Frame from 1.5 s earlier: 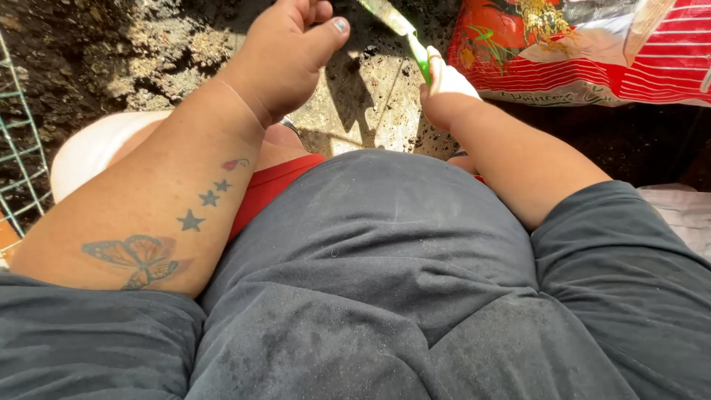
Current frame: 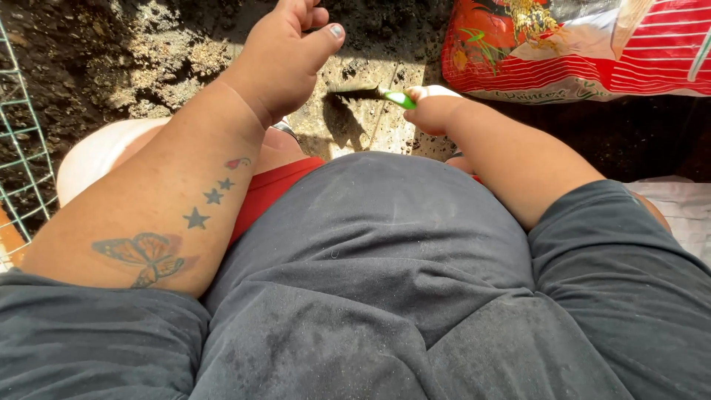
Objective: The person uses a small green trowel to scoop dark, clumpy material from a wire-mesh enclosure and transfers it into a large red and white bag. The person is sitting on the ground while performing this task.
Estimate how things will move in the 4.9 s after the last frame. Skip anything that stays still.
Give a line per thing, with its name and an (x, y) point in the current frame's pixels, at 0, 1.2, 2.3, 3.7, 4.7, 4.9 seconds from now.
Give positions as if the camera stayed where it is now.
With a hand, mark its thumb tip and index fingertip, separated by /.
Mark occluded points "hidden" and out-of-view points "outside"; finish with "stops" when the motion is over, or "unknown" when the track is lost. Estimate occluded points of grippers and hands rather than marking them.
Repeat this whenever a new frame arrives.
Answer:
small green trowel: (378, 94) (423, 78) (470, 99) (468, 87) (457, 95) (453, 94)
left hand: (333, 35)/(331, 14) (336, 44)/(327, 4) (367, 100)/outside (322, 38)/(316, 70) (287, 45)/(304, 22) (291, 47)/(307, 47)
right hand: (410, 117)/(405, 101) (448, 81)/(464, 85) (495, 152)/(488, 128) (486, 134)/(473, 116) (480, 139)/(468, 124) (481, 138)/(469, 123)

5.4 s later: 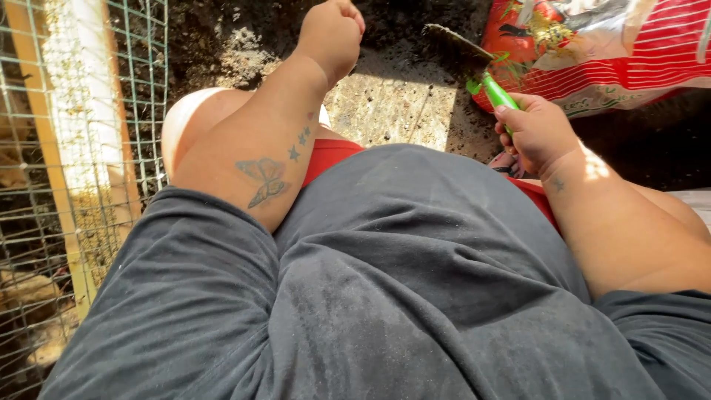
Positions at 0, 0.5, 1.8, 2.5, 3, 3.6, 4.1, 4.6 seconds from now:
small green trowel: (480, 73) (477, 74) (437, 2) outside outside outside outside (454, 12)
left hand: (344, 35)/(364, 34) (341, 31)/(330, 33) (365, 31)/(345, 27) (364, 7)/outside outside outside outside outside
right hand: (501, 111)/(490, 98) (503, 109)/(491, 103) (454, 42)/(462, 25) (457, 20)/outside (431, 4)/outside (456, 18)/outside (453, 22)/outside (475, 57)/(480, 50)

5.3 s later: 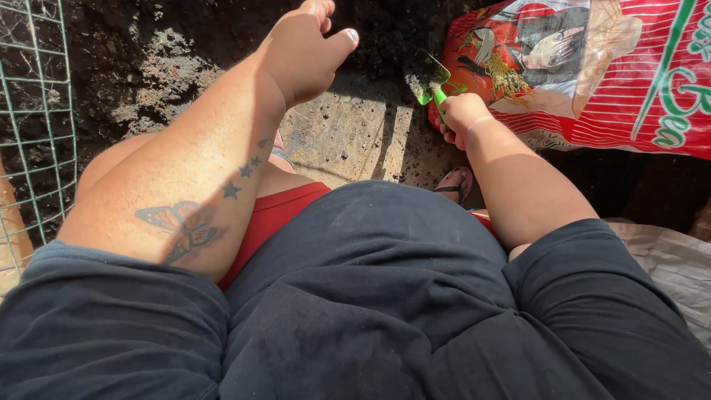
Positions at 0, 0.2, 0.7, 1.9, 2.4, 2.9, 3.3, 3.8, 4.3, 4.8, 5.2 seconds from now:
small green trowel: (431, 84) (427, 79) (408, 58) (427, 37) (438, 60) (486, 76) outside outside outside outside (458, 60)
left hand: (344, 40)/(327, 4) (342, 42)/(325, 13) (340, 42)/(330, 23) (356, 31)/outside (395, 31)/(342, 33) (358, 48)/(312, 30) (366, 60)/(327, 33) (370, 77)/(340, 41) (369, 77)/(337, 43) (374, 79)/(338, 47) (374, 87)/(343, 56)
right hand: (445, 106)/(440, 114) (434, 101)/(434, 107) (419, 92)/(418, 93) (432, 85)/(438, 79) (445, 117)/(448, 104) (486, 125)/(489, 108) (674, 135)/(679, 127) (705, 158)/outside (681, 132)/(682, 130) (642, 103)/(675, 83) (464, 114)/(470, 96)

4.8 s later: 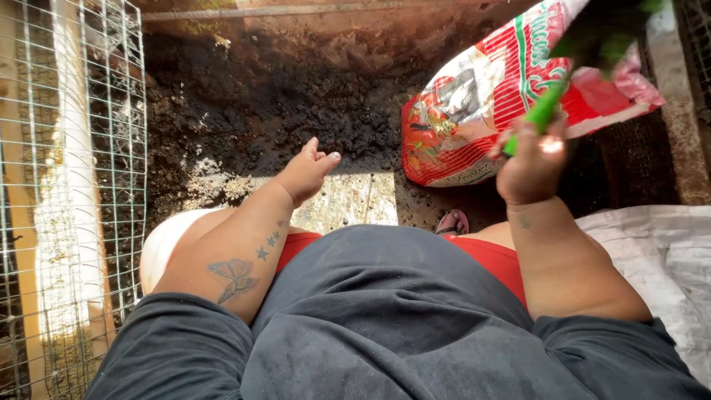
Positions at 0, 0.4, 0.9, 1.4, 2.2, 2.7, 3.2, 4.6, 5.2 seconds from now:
small green trowel: (572, 67) (403, 128) (396, 133) (388, 155) (395, 141) (398, 156) (401, 130) (414, 138) (424, 147)
left hand: (339, 155)/(313, 142) (342, 161)/(318, 147) (330, 158)/(316, 146) (328, 157)/(315, 146) (328, 157)/(315, 146) (328, 159)/(315, 149) (331, 168)/(316, 154) (335, 175)/(319, 165) (329, 183)/(315, 170)
right hand: (526, 118)/(542, 100) (421, 164)/(423, 149) (409, 176)/(419, 171) (408, 184)/(414, 185) (410, 177)/(422, 176) (409, 178)/(416, 184) (420, 149)/(419, 158) (426, 182)/(426, 185) (435, 165)/(424, 173)

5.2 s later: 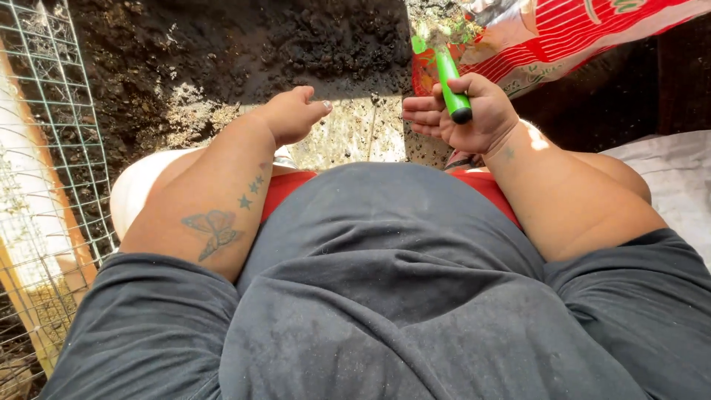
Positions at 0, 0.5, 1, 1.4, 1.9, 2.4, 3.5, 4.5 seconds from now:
small green trowel: (443, 56) (421, 38) (415, 69) (407, 83) (400, 88) (398, 89) (396, 103) (392, 87)
left hand: (327, 110)/(309, 96) (325, 111)/(309, 95) (329, 107)/(310, 96) (327, 107)/(307, 96) (328, 109)/(308, 97) (323, 89)/(296, 68) (331, 104)/(304, 81) (314, 64)/(283, 47)
right hand: (456, 80)/(441, 90) (437, 99)/(431, 95) (422, 118)/(425, 111) (421, 126)/(425, 120) (418, 133)/(423, 127) (417, 137)/(421, 130) (419, 142)/(424, 134) (408, 120)/(412, 120)

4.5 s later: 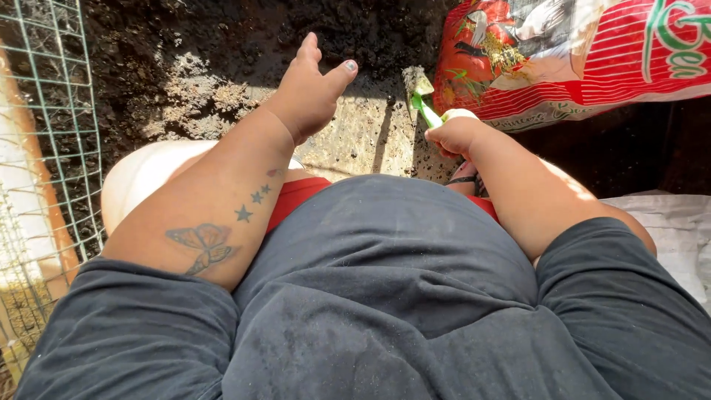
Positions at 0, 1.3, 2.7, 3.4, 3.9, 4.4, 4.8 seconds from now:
small green trowel: (421, 98) (446, 44) hidden (413, 42) outside outside outside
left hand: (346, 69)/(312, 39) (343, 67)/(318, 41) (342, 54)/(326, 34) (359, 69)/(330, 46) (349, 67)/(334, 46) (347, 56)/(337, 41) (352, 76)/(337, 54)
right hand: (431, 138)/(435, 137) (455, 100)/(464, 54) outside (430, 63)/(434, 63) (470, 13)/(463, 5) outside (433, 49)/(428, 24)

